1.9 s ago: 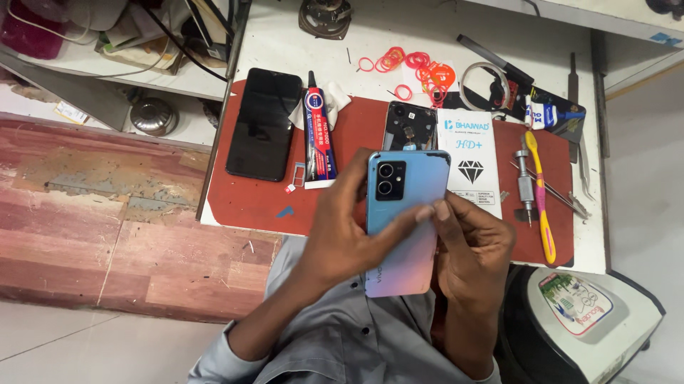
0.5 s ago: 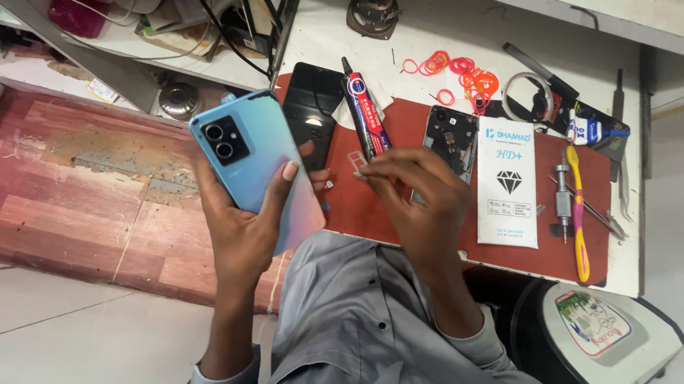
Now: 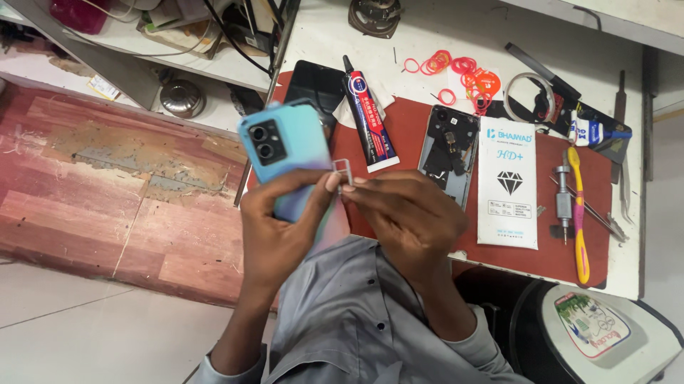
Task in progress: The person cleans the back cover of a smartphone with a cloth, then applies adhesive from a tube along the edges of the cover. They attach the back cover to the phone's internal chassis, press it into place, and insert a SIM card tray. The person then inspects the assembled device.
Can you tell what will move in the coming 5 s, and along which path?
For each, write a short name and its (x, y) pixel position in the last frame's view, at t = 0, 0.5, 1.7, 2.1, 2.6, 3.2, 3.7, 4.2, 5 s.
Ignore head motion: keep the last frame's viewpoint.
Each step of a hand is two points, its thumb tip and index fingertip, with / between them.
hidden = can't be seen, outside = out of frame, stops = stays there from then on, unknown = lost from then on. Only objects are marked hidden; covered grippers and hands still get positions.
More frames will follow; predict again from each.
blue smartphone: (296, 176) (233, 172) (345, 181) (353, 184) (358, 189) (372, 241) (352, 231) (342, 231) (341, 224)
SIM card tray: (342, 172) (280, 161) (381, 194) (382, 204) (386, 206) (453, 268) (450, 279) (443, 285) (432, 256)
left hand: (333, 180)/(334, 178) (272, 163)/(272, 169) (373, 206)/(369, 197) (378, 216)/(373, 203) (379, 220)/(381, 204) (393, 254)/(443, 240) (394, 268)/(449, 264) (379, 278)/(440, 273) (374, 260)/(426, 247)
right hand: (353, 195)/(356, 183) (322, 189)/(326, 179) (393, 196)/(388, 178) (394, 205)/(389, 189) (394, 206)/(386, 195) (468, 264)/(466, 239) (454, 271)/(464, 217) (440, 275)/(429, 201) (440, 253)/(425, 224)

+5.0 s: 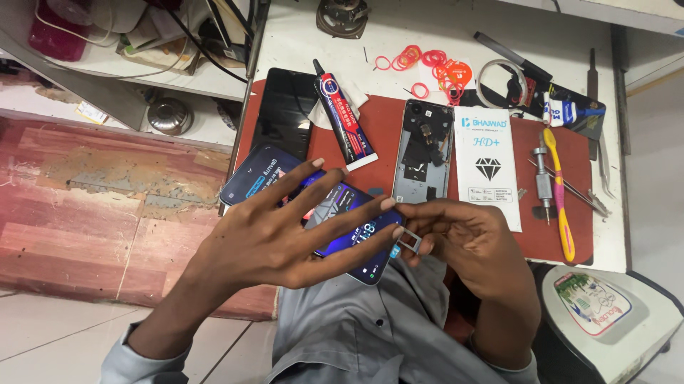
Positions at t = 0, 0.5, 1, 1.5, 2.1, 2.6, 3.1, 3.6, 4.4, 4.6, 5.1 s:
blue smartphone: (314, 215) (313, 212) (312, 206) (323, 212) (334, 208) (418, 209) (418, 268) (512, 173) (617, 148) (618, 151) (621, 154)
printed clear screen protector film: hidden hidden hidden hidden hidden hidden (418, 263) (492, 282) (474, 143) (462, 149) (471, 156)
left hand: (350, 248)/(397, 230) (352, 246)/(399, 229) (359, 247)/(404, 226) (364, 246)/(410, 226) (384, 232)/(415, 209) (425, 259)/(433, 151) (410, 193)/(420, 168) (437, 343)/(462, 331) (422, 74)/(427, 60) (449, 93)/(457, 74) (468, 117)/(500, 96)
right hand: (420, 238)/(404, 211) (420, 236)/(409, 212) (427, 238)/(417, 211) (415, 230)/(411, 203) (428, 219)/(412, 201) (384, 268)/(409, 181) (465, 272)/(367, 248) (565, 180)/(470, 155) outside/(644, 99) outside/(639, 112) outside/(633, 118)

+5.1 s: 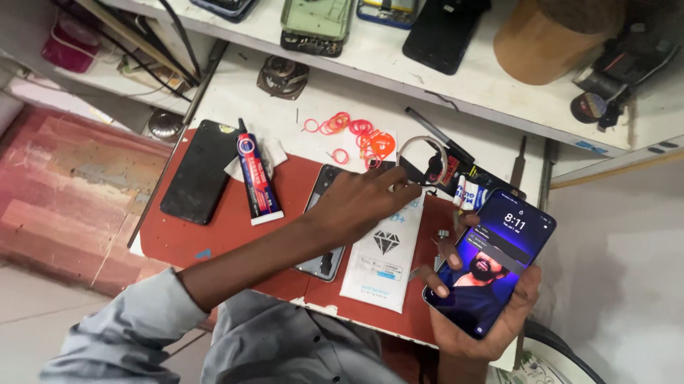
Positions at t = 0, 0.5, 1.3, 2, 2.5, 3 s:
blue smartphone: (489, 263) (526, 251) (492, 287) (288, 214) (255, 204) (244, 183)
printed clear screen protector film: (387, 240) (428, 249) (419, 253) (405, 255) (457, 256) hidden
white screen protector packet: (385, 247) (385, 247) (385, 247) (406, 256) (455, 258) hidden
left hand: (386, 204)/(413, 189) (438, 274)/(455, 204) (433, 253)/(440, 206) (281, 212)/(296, 173) (242, 198)/(263, 176) (250, 190)/(248, 152)
right hand: (540, 272)/(500, 233) (578, 261)/(538, 218) (533, 298)/(506, 232) (405, 260)/(442, 234) (465, 271)/(481, 264) unknown

